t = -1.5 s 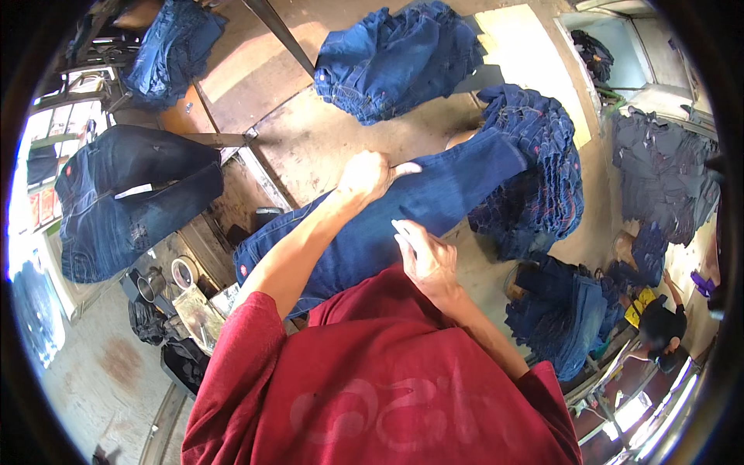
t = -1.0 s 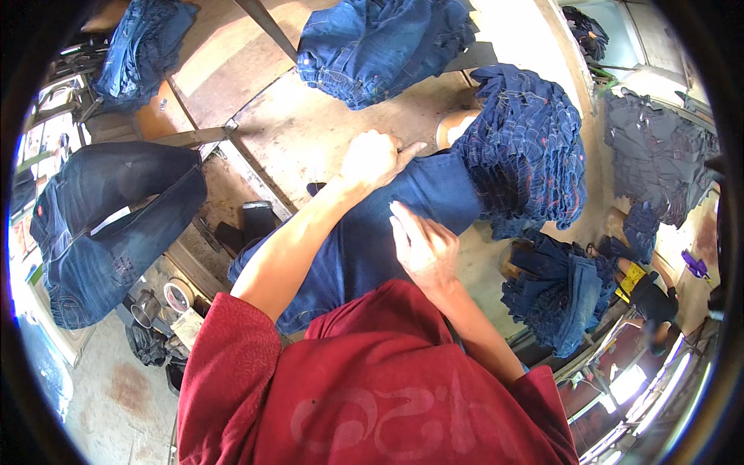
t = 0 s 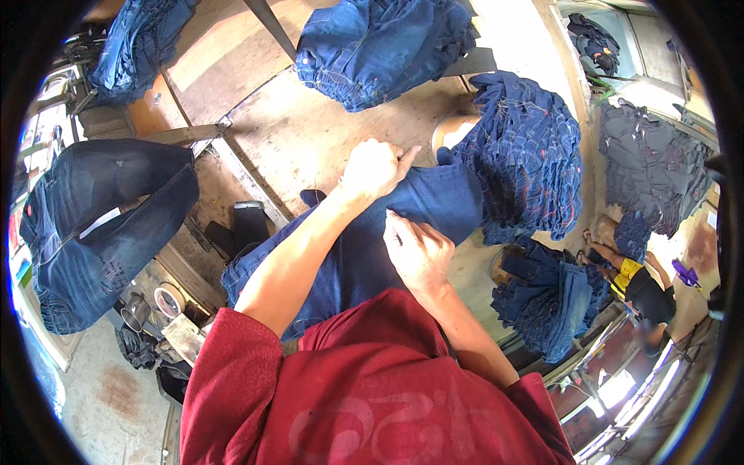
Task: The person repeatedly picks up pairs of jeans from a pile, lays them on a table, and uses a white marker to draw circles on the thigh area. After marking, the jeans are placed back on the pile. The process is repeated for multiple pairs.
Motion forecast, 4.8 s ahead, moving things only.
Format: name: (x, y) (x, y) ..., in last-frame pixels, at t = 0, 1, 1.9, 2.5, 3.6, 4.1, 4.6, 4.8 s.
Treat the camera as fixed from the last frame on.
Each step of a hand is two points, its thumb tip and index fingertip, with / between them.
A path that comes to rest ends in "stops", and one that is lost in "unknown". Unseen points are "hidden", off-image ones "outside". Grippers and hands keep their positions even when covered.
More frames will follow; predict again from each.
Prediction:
blue jeans: (360, 244) (365, 243) (365, 244) (370, 239) (333, 248) stops
white marker: (391, 215) (399, 220) (401, 222) (471, 215) (331, 265) (318, 263) (318, 257) (320, 254)
left hand: (417, 151)/(394, 166) (415, 150)/(395, 163) (415, 149)/(395, 163) (420, 158)/(391, 168) (311, 238)/(287, 228) (314, 237)/(313, 223) stops
right hand: (392, 222)/(392, 219) (402, 226)/(403, 228) (403, 229)/(404, 231) (472, 223)/(481, 209) (337, 276)/(334, 269) (320, 266)/(321, 268) stops

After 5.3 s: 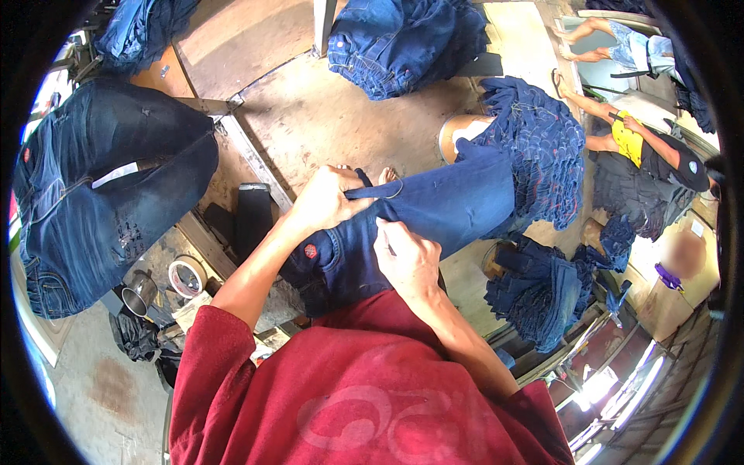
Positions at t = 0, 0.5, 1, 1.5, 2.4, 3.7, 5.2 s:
white marker: (380, 223) (381, 223) (383, 232) (383, 232) (388, 229) (381, 231) (452, 267)
left hand: (369, 201)/(364, 194) (369, 202)/(361, 195) (369, 199)/(362, 195) (367, 199)/(360, 192) (367, 199)/(359, 194) (366, 197)/(352, 191) (344, 287)/(349, 269)
right hand: (381, 230)/(383, 233) (382, 231)/(385, 233) (384, 238)/(387, 241) (384, 242)/(386, 241) (390, 237)/(393, 242) (388, 239)/(390, 242) (449, 274)/(451, 266)

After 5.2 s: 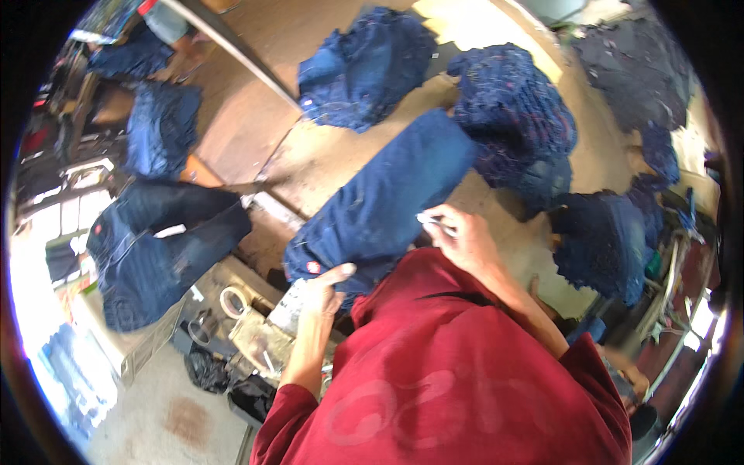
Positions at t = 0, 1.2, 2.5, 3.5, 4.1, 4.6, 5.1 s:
blue jeans: (378, 203) (380, 206) (375, 207) (380, 210) (380, 197) (385, 195) (401, 181)
white marker: (427, 219) (434, 225) (368, 266) (385, 264) (448, 153) (447, 155) (455, 153)
left hand: (345, 270)/(349, 256) (347, 287)/(355, 259) (348, 289)/(352, 265) (346, 301)/(351, 286) (324, 208)/(324, 208) (376, 251)/(363, 250) (410, 210)/(407, 203)
right hand: (426, 226)/(427, 219) (436, 229)/(436, 218) (370, 268)/(381, 270) (384, 265)/(399, 267) (445, 147)/(445, 160) (448, 152)/(447, 163) (455, 152)/(454, 162)

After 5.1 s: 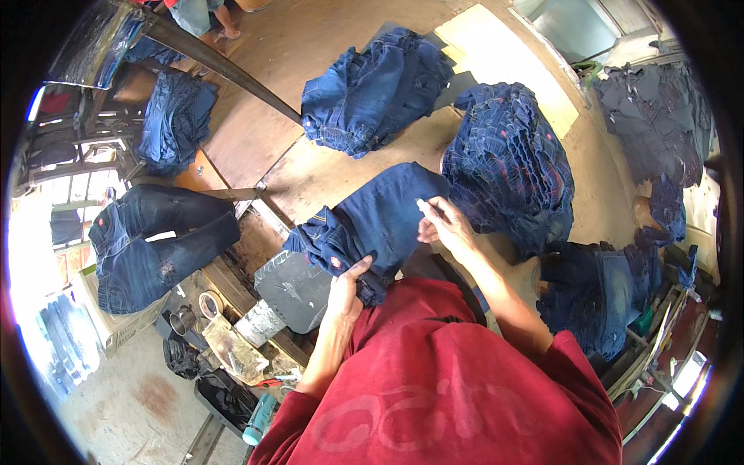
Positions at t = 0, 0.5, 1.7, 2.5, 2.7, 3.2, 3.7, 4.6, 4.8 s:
blue jeans: (366, 227) (370, 224) (369, 224) (366, 228) (359, 235) (417, 166) (338, 249) stops
white marker: (423, 206) (416, 224) (401, 234) (429, 223) (447, 215) (502, 139) (368, 290) (352, 247) (349, 249)
left hand: (368, 256)/(370, 247) (361, 266)/(367, 254) (361, 284)/(360, 252) (355, 291)/(348, 257) (343, 334)/(337, 308) (385, 205)/(391, 191) (265, 302)/(261, 293) (363, 186)/(343, 204) (361, 186)/(345, 201)
right hand: (423, 206)/(422, 215) (423, 238)/(424, 230) (408, 244)/(412, 239) (422, 233)/(430, 224) (440, 191)/(449, 210) (480, 132)/(488, 149) (362, 317)/(359, 307) (356, 256)/(352, 248) (355, 255)/(349, 248)

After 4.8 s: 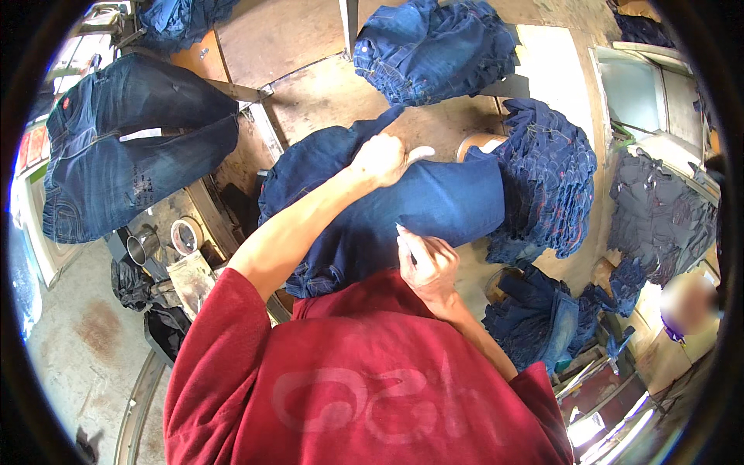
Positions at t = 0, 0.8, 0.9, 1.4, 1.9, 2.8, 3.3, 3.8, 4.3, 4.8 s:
white marker: (401, 230) (404, 230) (398, 216) (407, 240) (399, 224) (406, 232) (410, 231) (458, 224) (468, 231) (442, 210)
left hand: (425, 156)/(394, 161) (414, 133)/(404, 127) (414, 134)/(405, 126) (413, 134)/(406, 126) (414, 133)/(404, 126) (413, 134)/(405, 126) (413, 132)/(405, 125) (391, 141)/(369, 127) (314, 267)/(290, 255) (363, 247)/(368, 241)
right hand: (404, 239)/(402, 230) (406, 236)/(404, 231) (402, 225)/(400, 223) (410, 244)/(407, 237) (404, 233)/(402, 233) (409, 237)/(408, 238) (414, 239)/(411, 231) (455, 237)/(459, 222) (467, 238)/(468, 227) (421, 235)/(444, 214)

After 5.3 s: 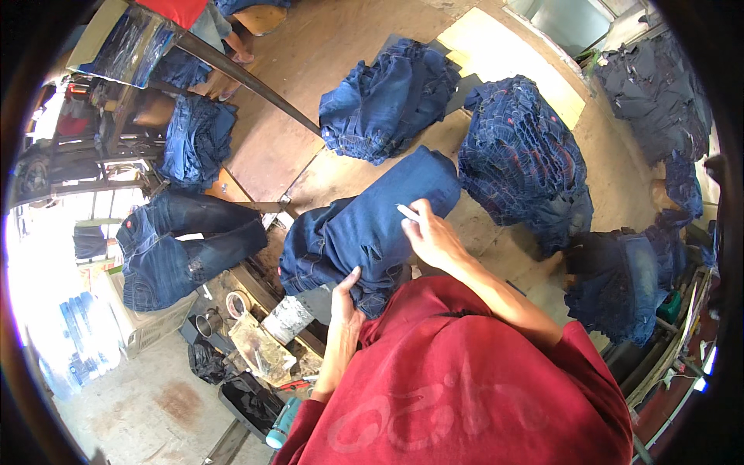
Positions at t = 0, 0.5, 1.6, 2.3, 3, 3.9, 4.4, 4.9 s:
blue jeans: (363, 227) (367, 226) (374, 235) (362, 253) (410, 127) (388, 103) stops
blue jeans: hidden hidden hidden hidden (561, 138) (564, 122) (520, 146) (372, 243)
white marker: (407, 212) (383, 267) (379, 287) (463, 191) (549, 155) (582, 141) (475, 184) (376, 298)
left hand: (360, 272)/(369, 261) (373, 291)/(372, 275) (370, 299)/(369, 273) (298, 284)/(306, 278) (430, 98)/(428, 89) (399, 140)/(404, 138) (445, 130)/(464, 133) (290, 280)/(299, 273)
right hand: (400, 228)/(412, 210) (387, 281)/(390, 274) (389, 296)/(385, 289) (454, 190)/(464, 204) (537, 151)/(544, 163) (568, 145)/(581, 141) (462, 200)/(478, 180) (377, 321)/(382, 302)

